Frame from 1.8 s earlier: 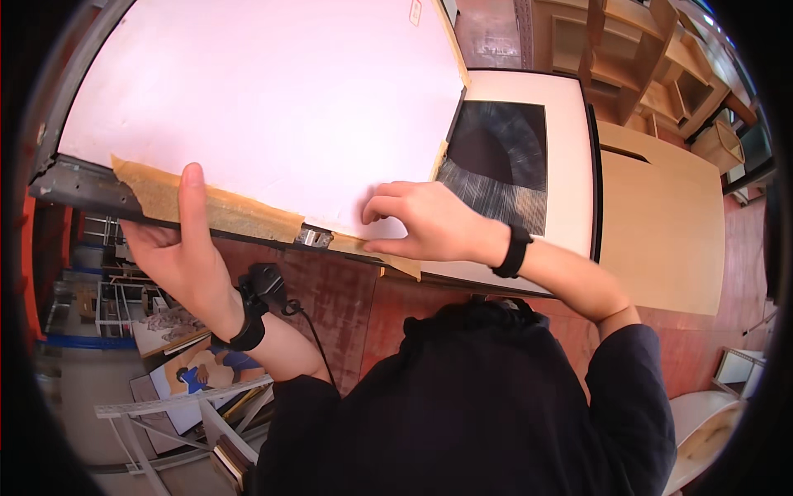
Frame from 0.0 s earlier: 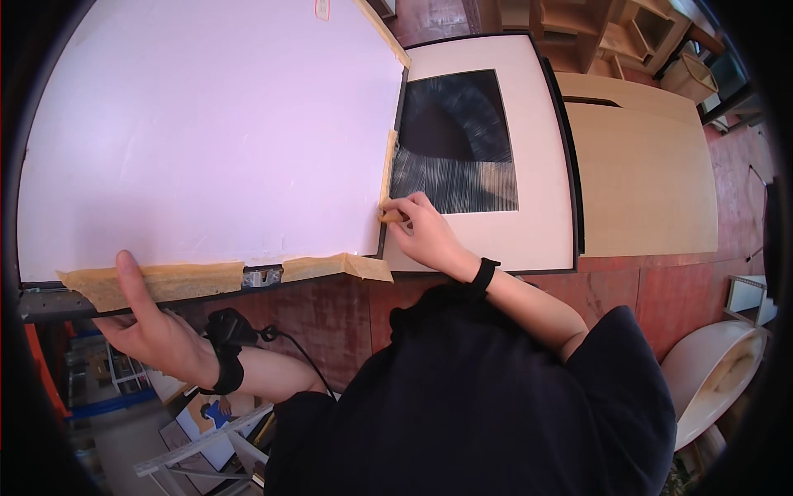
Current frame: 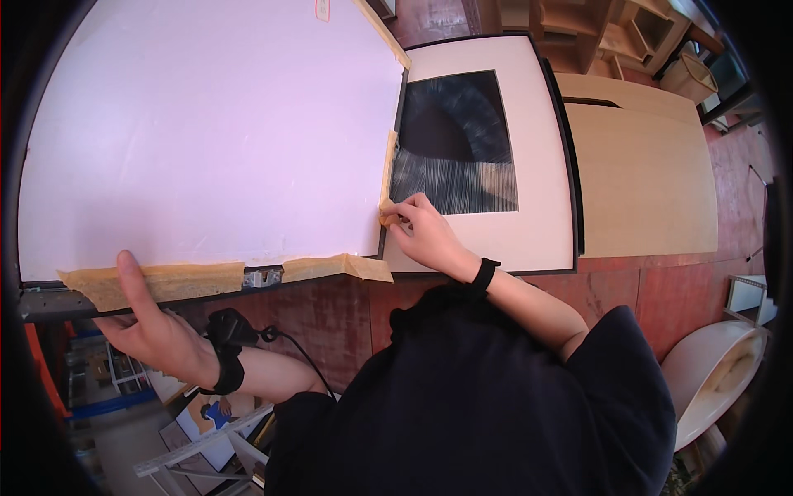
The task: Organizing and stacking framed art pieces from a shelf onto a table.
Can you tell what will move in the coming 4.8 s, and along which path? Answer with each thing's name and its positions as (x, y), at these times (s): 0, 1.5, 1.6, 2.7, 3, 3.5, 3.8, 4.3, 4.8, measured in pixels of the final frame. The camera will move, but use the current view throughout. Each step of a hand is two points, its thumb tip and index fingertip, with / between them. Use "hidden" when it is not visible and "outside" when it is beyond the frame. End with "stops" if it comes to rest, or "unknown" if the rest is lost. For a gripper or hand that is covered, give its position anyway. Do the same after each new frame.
black-framed pink and blue seascape: (217, 143) (190, 94) (190, 91) (530, 151) (534, 162) (508, 175) (493, 153) (420, 160) (425, 150)
left hand: (120, 256)/(92, 255) (132, 252)/(95, 251) (132, 251)/(95, 251) (608, 337)/(641, 319) (595, 335)/(601, 256) (319, 210)/(306, 206) (305, 218)/(319, 210) (309, 223)/(333, 211) (318, 225)/(323, 207)
right hand: (395, 227)/(393, 209) (358, 269)/(368, 267) (357, 268)/(368, 266) (747, 225)/(760, 170) (722, 201)/(694, 191) (666, 200)/(654, 215) (657, 161)/(637, 166) (601, 125)/(589, 138) (607, 139)/(604, 129)

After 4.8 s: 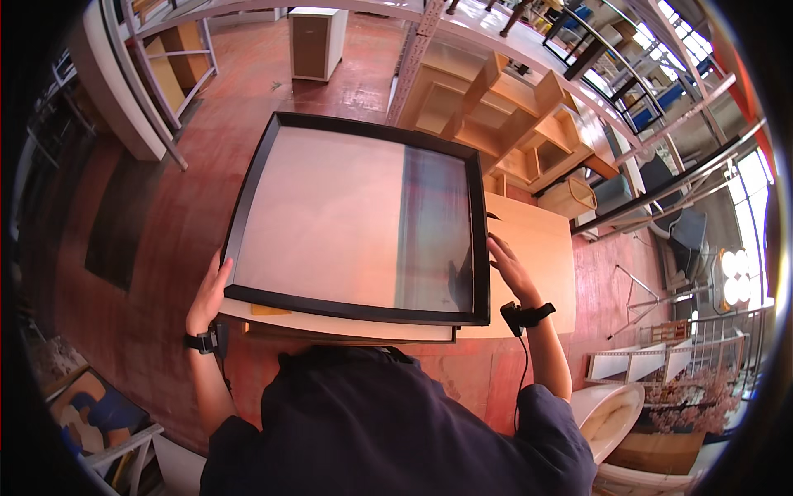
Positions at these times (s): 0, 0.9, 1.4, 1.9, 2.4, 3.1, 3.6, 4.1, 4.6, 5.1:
black-framed pink and blue seascape: (359, 221) (363, 222) (391, 188) stops
left hand: (228, 259)/(229, 244) (249, 275)/(229, 246) (269, 241)/(243, 219) (435, 445)/(457, 435) outside outside outside outside outside outside
right hand: (491, 241)/(487, 233) (459, 281)/(484, 261) (442, 325)/(466, 320) (333, 485)/(329, 482) (248, 405)/(245, 399) (273, 364)/(279, 361) (282, 352)/(288, 350) (342, 403)/(351, 397) (320, 418)/(330, 415) (318, 425)/(329, 422)

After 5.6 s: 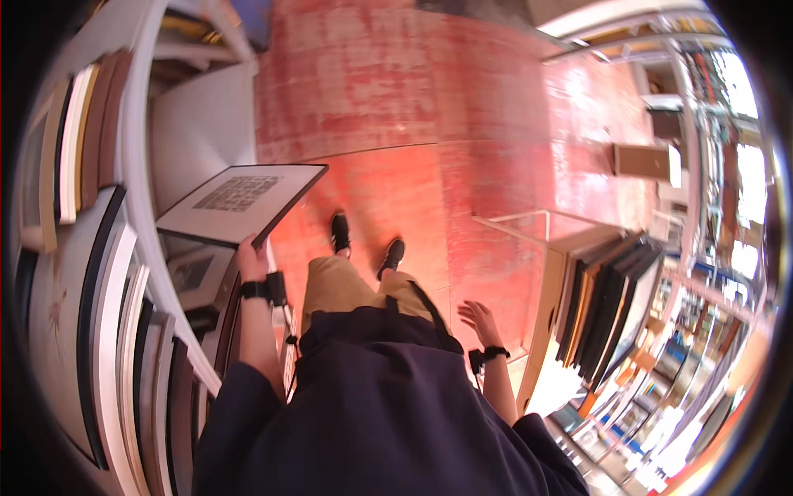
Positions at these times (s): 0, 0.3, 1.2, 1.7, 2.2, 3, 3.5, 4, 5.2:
thin-framed calligraphy print with white mat: (238, 196) (351, 155) (670, 260) (649, 304) (641, 311) stops
left hand: (251, 241)/(249, 237) (304, 222)/(302, 212) (597, 256)/(593, 233) (415, 188)/(416, 174) (436, 189)/(435, 181) (282, 274)/(287, 275) (218, 298)/(228, 307) (233, 296)/(219, 291) (209, 292)/(203, 290)
right hand: (469, 300)/(461, 300) (453, 241)/(433, 239) (635, 317)/(636, 305) (628, 320)/(630, 315) (619, 333)/(619, 323) (517, 328)/(511, 324) (524, 318)/(518, 316) unknown

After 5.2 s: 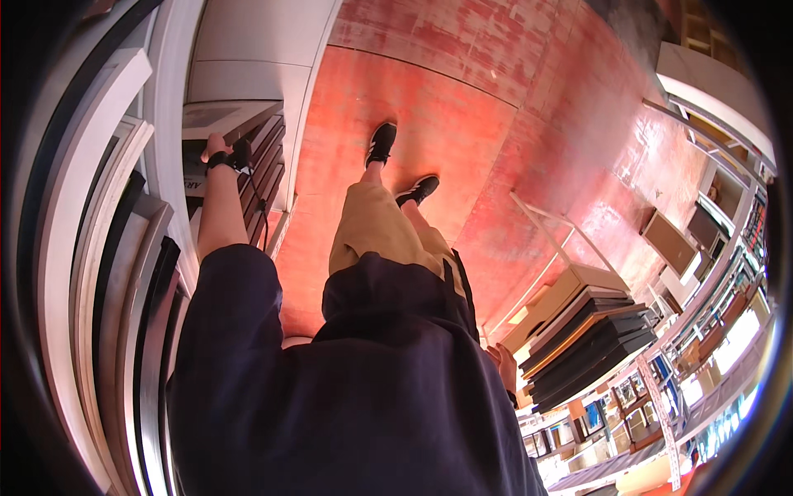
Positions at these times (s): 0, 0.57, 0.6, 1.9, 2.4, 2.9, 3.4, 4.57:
dark brown-framed picture with pale mat: (226, 122) (239, 116) (243, 115) (237, 103) (242, 90) (246, 99) stops
left hand: (231, 151)/(226, 147) (262, 143)/(254, 137) (261, 143)/(254, 135) (255, 104)/(250, 97) (278, 86)/(269, 84) (278, 92)/(268, 100) (278, 93)/(270, 106) (280, 99)/(269, 99)

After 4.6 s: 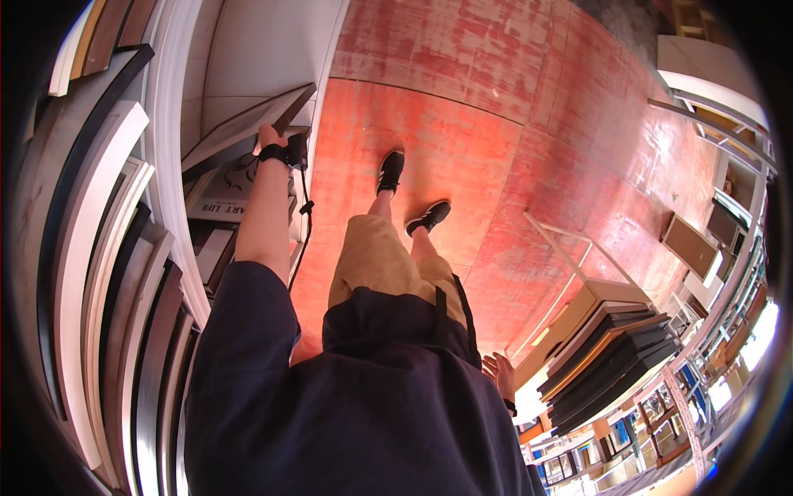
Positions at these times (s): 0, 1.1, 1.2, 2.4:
dark brown-framed picture with pale mat: (244, 128) (240, 126) (241, 126) (252, 104)
left hand: (275, 127)/(264, 128) (278, 137)/(272, 128) (277, 137)/(269, 128) (250, 105)/(247, 97)

